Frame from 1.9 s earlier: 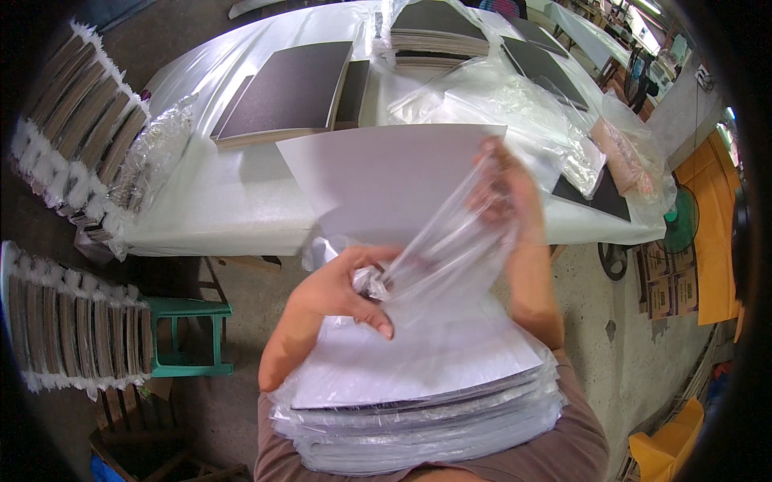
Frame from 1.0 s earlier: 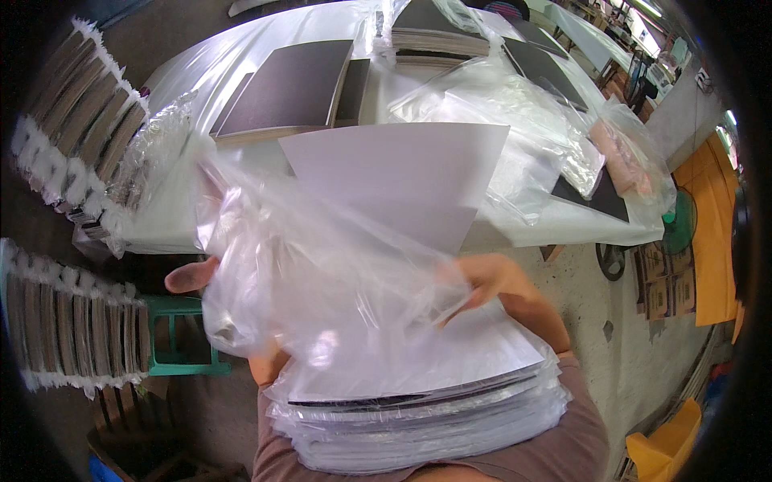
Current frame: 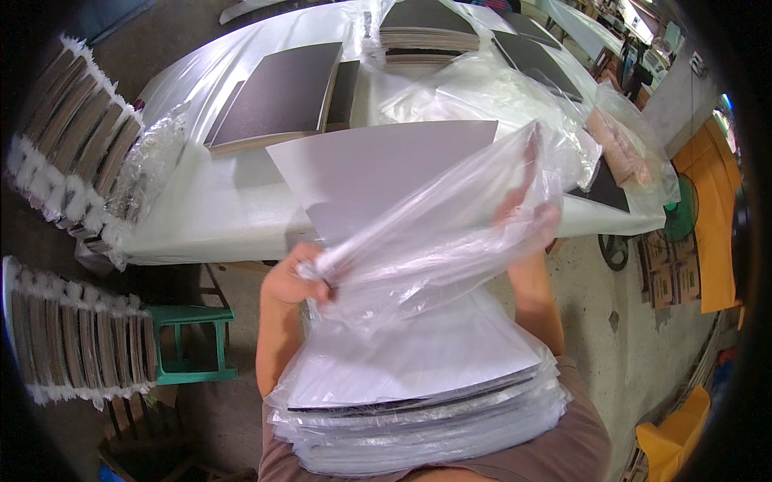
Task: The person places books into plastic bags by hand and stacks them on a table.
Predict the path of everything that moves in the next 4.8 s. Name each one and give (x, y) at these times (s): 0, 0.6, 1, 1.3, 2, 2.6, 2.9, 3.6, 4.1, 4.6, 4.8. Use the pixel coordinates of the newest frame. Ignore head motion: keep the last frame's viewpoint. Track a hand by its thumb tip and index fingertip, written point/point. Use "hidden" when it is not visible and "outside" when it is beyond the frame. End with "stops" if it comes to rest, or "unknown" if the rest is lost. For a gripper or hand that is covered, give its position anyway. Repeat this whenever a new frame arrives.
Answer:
stack of plastic-bagged boards: (416, 395) (416, 395) (416, 395) (416, 395) (424, 406) (425, 397) (429, 368) (396, 262) (302, 27) (345, 80) (338, 94)
black and white board: (386, 187) (386, 192) (388, 207) (398, 223) (418, 336) (417, 335) (418, 306) hidden hidden hidden hidden
clear plastic bag: (434, 241) (387, 154) (396, 178) (398, 215) (418, 336) (417, 335) (418, 309) hidden hidden hidden hidden
bunch of clear plastic bags: (314, 283) (303, 248) (295, 259) (310, 272) hidden hidden (265, 333) (307, 355) (195, 220) (262, 230) (228, 240)
left hand: (320, 293)/(327, 255) (273, 170)/(266, 141) (281, 199)/(283, 183) (310, 215)/(319, 208) (333, 256)/(333, 253) (323, 275)/(320, 280) (246, 316)/(236, 316) (334, 297)/(297, 260) (168, 34)/(162, 41) (291, 144)/(264, 115) (287, 224)/(259, 192)
right hand: (566, 193)/(528, 171) (519, 159)/(511, 113) (510, 159)/(506, 136) (509, 202)/(493, 188) (456, 262)/(452, 257) (472, 251)/(463, 248) (534, 250)/(510, 244) (467, 266)/(505, 217) outside outside outside

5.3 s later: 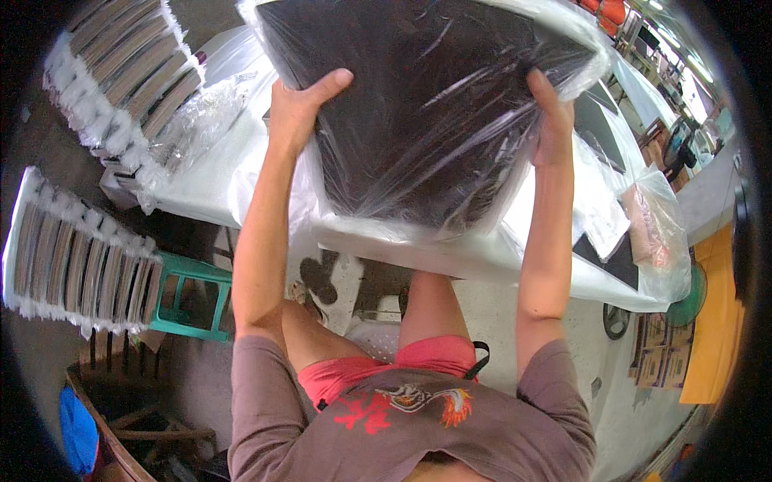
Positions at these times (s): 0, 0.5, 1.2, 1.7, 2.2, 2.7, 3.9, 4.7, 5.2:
stack of plastic-bagged boards: (422, 108) (404, 114) (466, 191) (423, 47) outside outside (479, 57) (492, 43) (492, 43)
bunch of clear plastic bags: (259, 199) (239, 136) (281, 170) (282, 121) (456, 68) (492, 57) (473, 89) (465, 35) (323, 51)
left hand: (339, 69)/(321, 62) (348, 141)/(332, 91) (369, 187)/(368, 164) (374, 87)/(368, 82) outside/(434, 5) outside/(488, 23) (514, 59)/(508, 66) (459, 14)/(475, 40) (269, 26)/(297, 33)
right hand: (524, 71)/(529, 51) (518, 95)/(543, 82) (492, 148)/(536, 137) (463, 8)/(502, 4) outside outside (507, 33)/(521, 42) (480, 29)/(453, 5) (331, 110)/(336, 103)

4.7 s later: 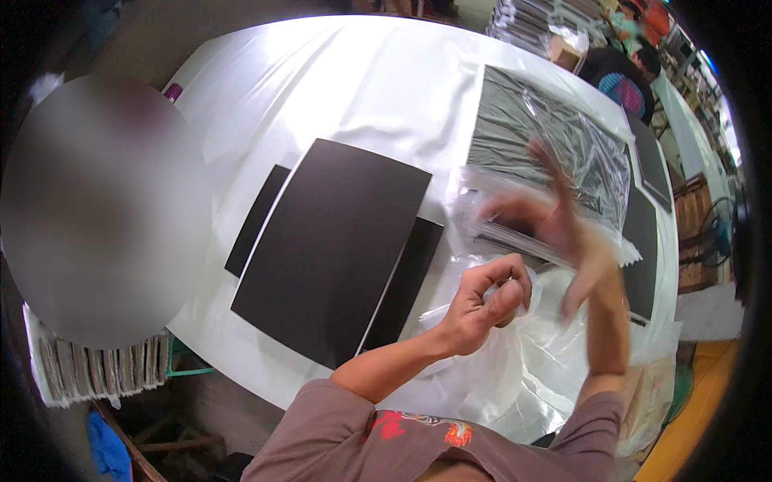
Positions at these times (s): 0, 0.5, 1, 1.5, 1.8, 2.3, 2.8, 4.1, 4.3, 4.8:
bunch of clear plastic bags: (495, 337) (258, 282) (261, 359) (300, 349) (327, 373) (313, 410) (291, 454) (187, 425) (287, 475) outside
stack of black and white boards: (332, 247) (332, 247) (318, 252) (344, 245) (344, 270) (358, 308) (339, 445) (392, 459) outside outside
left hand: (510, 292)/(522, 301) (163, 273)/(217, 224) (240, 273)/(250, 279) (264, 270)/(263, 242) (300, 292)/(289, 275) (291, 354)/(276, 364) (277, 447)/(263, 412) (165, 435)/(177, 405) (277, 479)/(317, 459) outside/(380, 475)
right hand: (543, 283)/(520, 168) (289, 351)/(296, 329) (352, 341)/(369, 342) (347, 317)/(395, 305) (343, 335)/(390, 309) (386, 344)/(408, 316) (366, 467)/(400, 434) (412, 436)/(438, 418) (425, 470)/(445, 451) outside

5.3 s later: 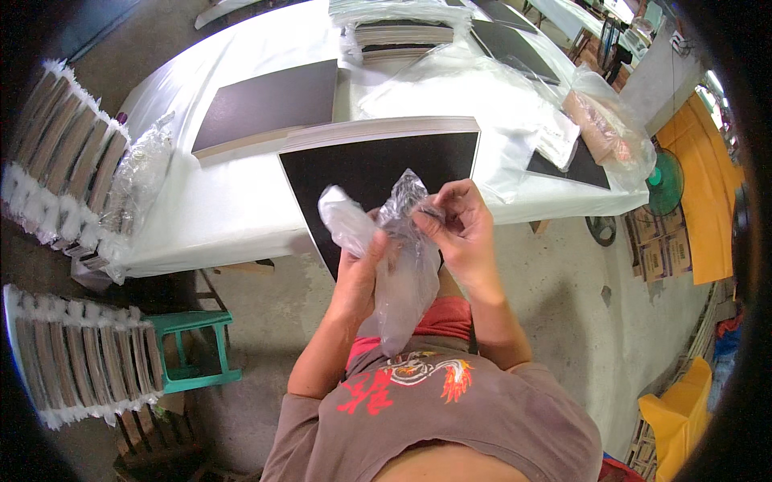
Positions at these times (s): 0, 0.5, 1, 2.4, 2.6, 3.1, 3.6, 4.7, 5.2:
bunch of clear plastic bags: (392, 259) (378, 262) (379, 253) (311, 253) (232, 227) (230, 251) (247, 272) (296, 259) (318, 275)
clear plastic bag: (408, 229) (389, 234) (379, 226) (404, 239) (346, 233) (347, 291) (354, 254) (368, 229) (411, 317)
black and white board: hidden hidden hidden hidden hidden hidden hidden (366, 243) (411, 313)
left hand: (390, 232)/(386, 215) (390, 238)/(382, 221) (380, 210)/(381, 216) (330, 265)/(324, 235) (231, 241)/(262, 219) (306, 304)/(328, 270) (279, 264)/(272, 233) (304, 235)/(308, 220) (329, 288)/(328, 284)
right hand: (418, 216)/(436, 201) (415, 209)/(430, 164) (404, 207)/(412, 207) (542, 165)/(526, 143) (489, 237)/(452, 208) (460, 297)/(419, 270) (471, 267)/(458, 223) (496, 207)/(490, 182) (453, 272)/(451, 264)

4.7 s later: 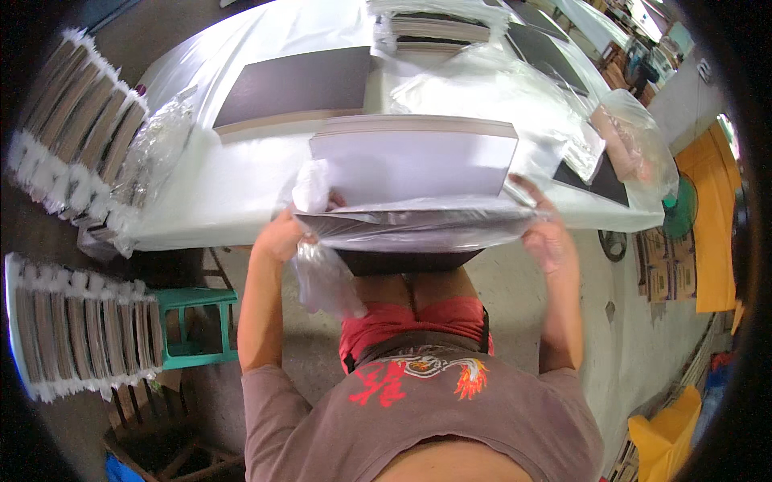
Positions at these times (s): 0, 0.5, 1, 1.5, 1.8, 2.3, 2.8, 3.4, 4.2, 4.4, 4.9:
bunch of clear plastic bags: (316, 247) (331, 264) (313, 251) (384, 225) (373, 219) (360, 217) (357, 223) (286, 251) (391, 212) (358, 262) (346, 258)
clear plastic bag: (416, 227) (426, 314) (427, 346) stops
black and white board: (413, 241) (427, 311) (426, 339) stops
clear plastic bag: hidden hidden hidden hidden (410, 206) (401, 201) (401, 213) (413, 227) (440, 253) (467, 255) (453, 262)
left hand: (327, 223)/(332, 208) (342, 277)/(341, 274) (304, 239)/(335, 238) (411, 223)/(411, 212) (389, 207)/(385, 194) (385, 206)/(364, 217) (367, 206)/(355, 211) (241, 200)/(241, 204) (420, 224)/(440, 205) (360, 313)/(394, 268) (349, 279)/(367, 259)
right hand: (524, 213)/(519, 187) (469, 272)/(467, 264) (469, 276)/(469, 262) (410, 200)/(404, 174) (423, 196)/(454, 139) (418, 184)/(434, 145) (421, 186)/(432, 140) (474, 187)/(476, 178) (491, 176)/(468, 181) (573, 154)/(540, 152) (505, 242)/(499, 225)

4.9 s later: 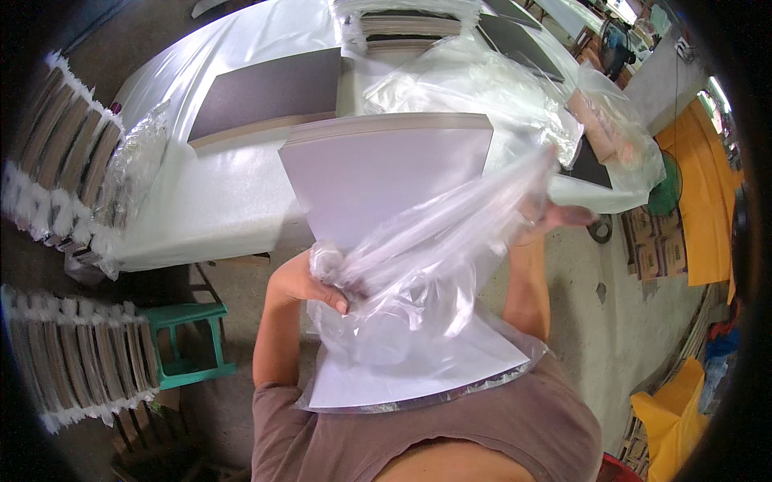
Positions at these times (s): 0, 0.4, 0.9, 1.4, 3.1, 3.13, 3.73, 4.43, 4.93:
bunch of clear plastic bags: (326, 265) (338, 279) (293, 278) (292, 252) (305, 301) (307, 299) (309, 283) (323, 261) (347, 244)
clear plastic bag: (434, 259) (452, 260) (399, 228) (391, 177) (419, 337) (419, 341) (412, 333) (408, 351) (408, 351)
black and white board: hidden hidden hidden (394, 202) (407, 331) (408, 334) (409, 330) (403, 347) (403, 347)
left hand: (330, 286)/(348, 264) (332, 288)/(356, 272) (303, 260)/(299, 217) (284, 208)/(279, 187) (326, 293)/(326, 290) (326, 287)/(326, 285) (327, 284)/(326, 279) (266, 228)/(293, 173) (329, 213)/(346, 215)
right hand: (486, 234)/(478, 218) (497, 200)/(477, 196) (510, 209)/(500, 187) (496, 169)/(493, 133) (474, 275)/(463, 255) (469, 277)/(459, 256) (457, 272)/(452, 251) (372, 277)/(368, 239) (394, 197)/(398, 196)

